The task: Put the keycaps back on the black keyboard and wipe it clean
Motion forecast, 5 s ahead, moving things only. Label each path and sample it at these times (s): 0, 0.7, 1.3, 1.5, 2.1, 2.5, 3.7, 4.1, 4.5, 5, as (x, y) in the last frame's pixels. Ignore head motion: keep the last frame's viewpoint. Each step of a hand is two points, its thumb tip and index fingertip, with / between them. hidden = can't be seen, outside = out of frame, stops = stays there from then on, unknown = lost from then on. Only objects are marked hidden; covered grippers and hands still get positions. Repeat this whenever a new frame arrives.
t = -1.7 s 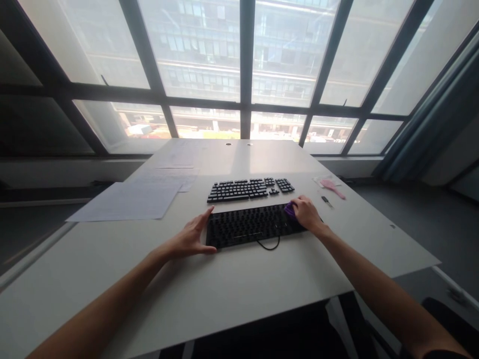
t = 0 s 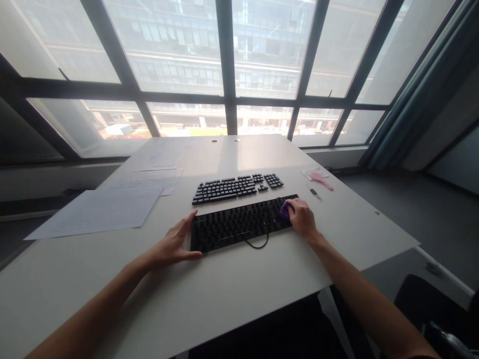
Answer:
purple cleaning putty: (286, 209) (275, 209) (267, 207) (265, 207) (273, 200) (275, 202) (233, 219) (215, 218) (208, 222) (205, 228)
left hand: (200, 250)/(195, 211) (201, 251)/(196, 211) (201, 251)/(195, 210) (202, 251)/(196, 210) (201, 251)/(196, 210) (201, 251)/(194, 211) (225, 247)/(232, 227) (205, 231)/(211, 220) (201, 231)/(208, 221) (200, 238)/(206, 232)
right hand: (289, 205)/(284, 202) (276, 208)/(271, 207) (250, 217)/(240, 217) (269, 200)/(260, 199) (273, 199)/(270, 199) (273, 202)/(270, 202) (234, 230)/(226, 229) (211, 233)/(211, 227) (208, 230)/(204, 228) (207, 238)/(202, 236)

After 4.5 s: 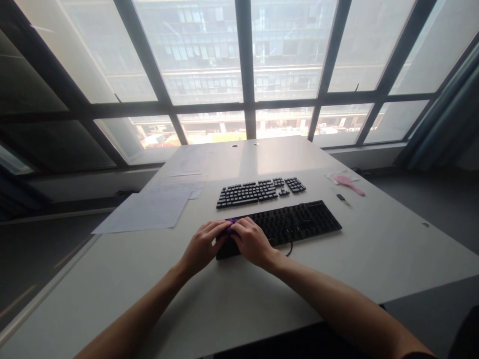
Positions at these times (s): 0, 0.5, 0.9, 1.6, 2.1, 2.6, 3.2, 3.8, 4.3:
purple cleaning putty: (231, 225) (229, 232) (230, 235) (244, 232) (258, 219) (265, 212) (263, 214) (263, 216) (265, 223)
left hand: (225, 235)/(232, 225) (225, 241)/(230, 235) (227, 246)/(229, 245) (241, 243)/(246, 241) (256, 228)/(259, 226) (264, 220)/(266, 218) (264, 247)/(265, 218) (264, 249)/(265, 221) (266, 245)/(267, 231)
right hand: (232, 234)/(228, 232) (230, 241)/(226, 239) (232, 249)/(230, 245) (249, 239)/(248, 239) (261, 229)/(259, 226) (266, 217)/(263, 215) (268, 221)/(263, 222) (268, 225)/(264, 224) (268, 228)/(268, 229)

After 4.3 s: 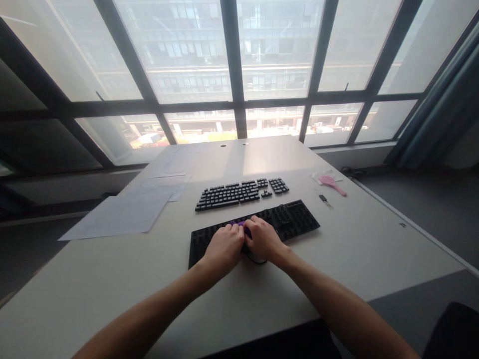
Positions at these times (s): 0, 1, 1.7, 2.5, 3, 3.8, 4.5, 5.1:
purple cleaning putty: (243, 227) (241, 224) (240, 230) (256, 219) (279, 219) (285, 215) stops
left hand: (242, 250)/(244, 235) (242, 250)/(243, 234) (237, 248)/(242, 237) (255, 241)/(257, 217) (263, 251)/(259, 210) stops
right hand: (245, 233)/(246, 233) (245, 235)/(244, 234) (243, 240)/(241, 236) (257, 224)/(248, 214) (288, 224)/(275, 221) (284, 220)/(284, 220) stops

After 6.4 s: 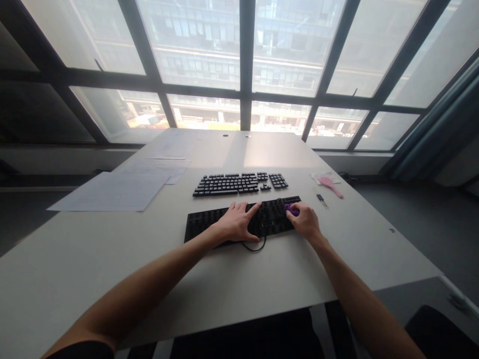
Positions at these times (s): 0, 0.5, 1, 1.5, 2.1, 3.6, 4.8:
purple cleaning putty: (291, 209) (287, 211) (294, 209) (274, 217) (271, 220) (272, 213) (294, 198)
left hand: (258, 242)/(261, 202) (258, 242)/(260, 203) (258, 242)/(261, 204) (266, 223)/(268, 221) (264, 224)/(265, 224) (259, 244)/(264, 205) (261, 244)/(266, 206)
right hand: (288, 211)/(289, 212) (284, 213)/(286, 213) (293, 209)/(293, 207) (273, 224)/(270, 220) (270, 229)/(266, 224) (275, 219)/(270, 215) (296, 198)/(291, 197)

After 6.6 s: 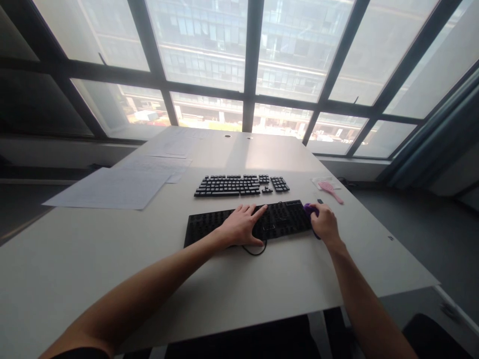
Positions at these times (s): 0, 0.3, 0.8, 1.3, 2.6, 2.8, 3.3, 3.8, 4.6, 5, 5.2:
purple cleaning putty: (311, 209) (301, 217) (305, 217) (315, 217) (306, 265) (308, 266) (338, 221) (285, 209) (164, 209) (160, 205) (153, 205)
right hand: (313, 213)/(307, 207) (307, 223)/(298, 223) (311, 225)/(300, 225) (320, 217)/(313, 207) (308, 260)/(302, 250) (316, 263)/(305, 255) (341, 217)/(338, 209) (290, 205)/(285, 199) (233, 211)/(231, 211) (218, 255)/(212, 240) (218, 247)/(214, 238)

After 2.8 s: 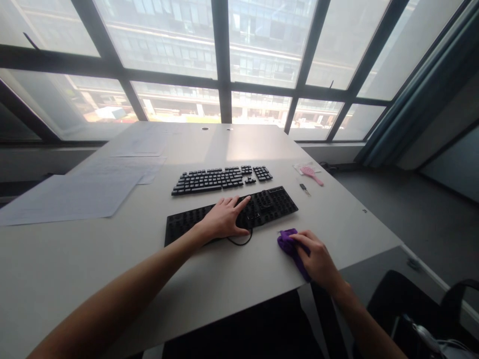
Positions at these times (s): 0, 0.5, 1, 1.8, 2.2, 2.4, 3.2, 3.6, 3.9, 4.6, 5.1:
purple cleaning putty: (292, 247) (317, 203) (266, 197) (138, 213) (132, 209) (123, 211) (126, 213) stops
black keycap: hidden hidden hidden hidden hidden hidden (176, 197) (174, 199) (165, 205) (166, 243) (167, 245)
black keycap: hidden hidden hidden hidden hidden hidden (181, 196) (179, 198) (173, 203) (177, 240) (177, 243)
left hand: (249, 234)/(250, 197) (248, 235)/(250, 197) (250, 228)/(247, 192) (132, 216)/(138, 203) (151, 215)/(153, 208) (161, 206)/(165, 199) (175, 199)/(177, 198) (175, 200)/(178, 197) (166, 207)/(165, 203) (167, 244)/(169, 240) (168, 246)/(173, 243)
right hand: (300, 244)/(290, 238) (321, 198)/(317, 191) (272, 193)/(268, 187) (215, 206)/(212, 206) (203, 251)/(196, 238) (203, 244)/(198, 236) (182, 197)/(182, 196) (181, 196)/(181, 199) (175, 203)/(175, 204) (180, 240)/(176, 241) (180, 243)/(177, 242)

